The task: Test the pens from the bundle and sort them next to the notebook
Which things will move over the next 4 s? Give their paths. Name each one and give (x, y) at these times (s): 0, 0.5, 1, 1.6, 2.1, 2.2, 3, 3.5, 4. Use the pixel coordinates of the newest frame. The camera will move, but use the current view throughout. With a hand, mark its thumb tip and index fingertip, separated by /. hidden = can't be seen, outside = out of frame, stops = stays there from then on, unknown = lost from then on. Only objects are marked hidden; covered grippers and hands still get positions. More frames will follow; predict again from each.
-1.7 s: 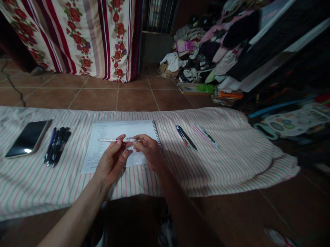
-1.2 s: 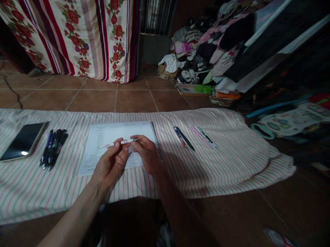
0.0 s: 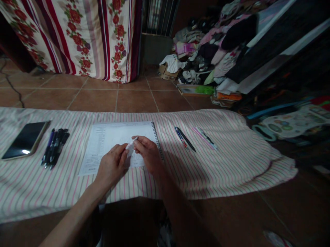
left hand: (129, 153)/(131, 146) (133, 152)/(133, 148) (135, 154)/(135, 151) (133, 153)/(134, 158) (130, 152)/(133, 155) stops
right hand: (135, 142)/(132, 139) (137, 139)/(136, 141) (139, 139)/(136, 140) (137, 141)/(135, 142) (136, 141)/(136, 144) stops

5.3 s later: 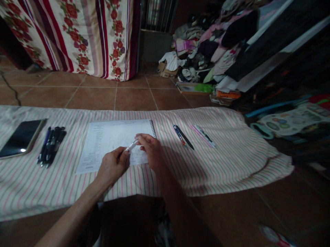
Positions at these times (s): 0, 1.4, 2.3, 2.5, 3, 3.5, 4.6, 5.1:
white pen: (128, 148) (122, 148) (122, 148) (122, 148) (123, 149) (120, 149) (123, 148) (123, 148)
left hand: (127, 152)/(130, 152) (120, 152)/(120, 150) (121, 152)/(119, 153) (120, 152)/(120, 152) (121, 153)/(120, 152) (119, 153)/(118, 153) (122, 153)/(124, 147) (122, 153)/(124, 147)
right hand: (139, 136)/(135, 136) (138, 142)/(136, 141) (139, 143)/(136, 136) (138, 143)/(132, 138) (134, 145)/(130, 143) (138, 143)/(134, 141) (134, 144)/(130, 145) (137, 143)/(133, 144)

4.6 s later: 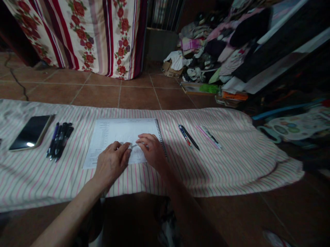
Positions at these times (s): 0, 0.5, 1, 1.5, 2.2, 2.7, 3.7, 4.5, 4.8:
white pen: (129, 146) (129, 146) (128, 146) (129, 148) (121, 147) (131, 155) (130, 152) (128, 155) (124, 154)
thin pen ink refill: (135, 145) (135, 144) (134, 144) (136, 143) (139, 140) (128, 139) hidden hidden hidden
small white pen end piece: (144, 145) (145, 143) hidden hidden (159, 139) (147, 140) (148, 141) (148, 142) (145, 142)
left hand: (129, 151)/(130, 145) (128, 151)/(129, 145) (127, 150)/(129, 145) (129, 150)/(129, 148) (120, 149)/(121, 147) (132, 158)/(132, 155) (131, 154)/(132, 153) (129, 157)/(130, 154) (125, 156)/(126, 155)
right hand: (139, 143)/(136, 144) (142, 141)/(139, 142) (140, 143)/(137, 142) (136, 145)/(132, 144) (153, 135)/(150, 136) (143, 137)/(140, 137) (145, 140)/(143, 138) (145, 140)/(143, 139) (143, 141)/(140, 140)

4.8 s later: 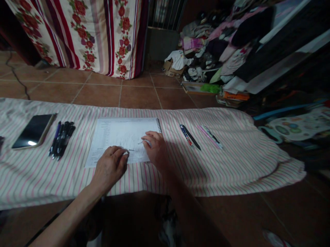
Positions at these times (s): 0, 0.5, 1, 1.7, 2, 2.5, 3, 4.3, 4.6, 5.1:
white pen: (125, 153) (123, 152) (122, 149) (124, 147) (122, 147) (119, 144) (114, 144) (108, 138) (118, 142) (122, 143)
thin pen ink refill: hidden hidden hidden hidden hidden hidden hidden (132, 135) (132, 143) (129, 142)
small white pen end piece: (146, 141) (145, 141) (144, 142) (145, 141) (149, 140) (139, 146) (136, 151) (148, 143) (145, 146) hidden
left hand: (127, 155)/(128, 154) (125, 153)/(125, 150) (124, 149)/(126, 145) (127, 148)/(128, 145) (124, 148)/(125, 145) (120, 146)/(121, 143) (113, 145)/(115, 142) (124, 147)/(126, 143) (124, 146)/(130, 139) (121, 147)/(124, 144)
right hand: (144, 140)/(141, 139) (143, 141)/(140, 140) (141, 141)/(138, 140) (143, 141)/(140, 140) (149, 138)/(144, 137) (133, 147)/(134, 145) (132, 150)/(131, 152) (143, 140)/(142, 142) (138, 144)/(138, 146) (143, 141)/(140, 139)

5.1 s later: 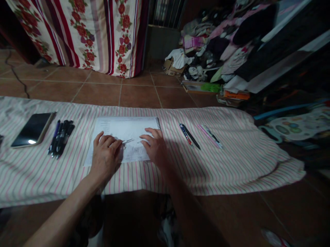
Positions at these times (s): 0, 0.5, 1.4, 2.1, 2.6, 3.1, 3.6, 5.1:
thin pen ink refill: (128, 141) (128, 141) (133, 144) (133, 145) (134, 145) (134, 145) (137, 143) (138, 140)
left hand: (121, 146)/(124, 143) (121, 146)/(124, 144) (127, 149)/(129, 146) (128, 148)/(130, 146) (128, 149)/(130, 146) (130, 149)/(131, 147) (130, 148)/(131, 147) (115, 142)/(120, 141)
right hand: (143, 140)/(140, 138) (140, 141)/(138, 142) (140, 140)/(138, 142) (138, 142)/(136, 144) (140, 143)/(135, 143) (138, 144)/(135, 139) (137, 145)/(135, 137) (146, 141)/(147, 141)

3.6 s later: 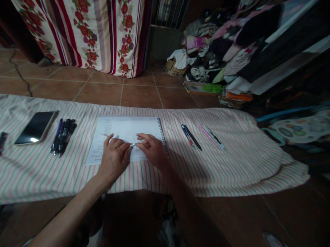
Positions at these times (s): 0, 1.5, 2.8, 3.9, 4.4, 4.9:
white pen: (126, 143) (122, 142) (136, 142) stops
thin pen ink refill: (138, 143) (139, 140) (148, 138) hidden hidden hidden
left hand: (131, 147)/(132, 147) (116, 142)/(121, 140) (132, 145)/(136, 142) (132, 145)/(136, 144) stops
right hand: (138, 145)/(136, 137) (147, 141)/(148, 141) (144, 141)/(145, 139) (146, 139)/(146, 134) (147, 138)/(145, 136) (147, 138)/(144, 137)

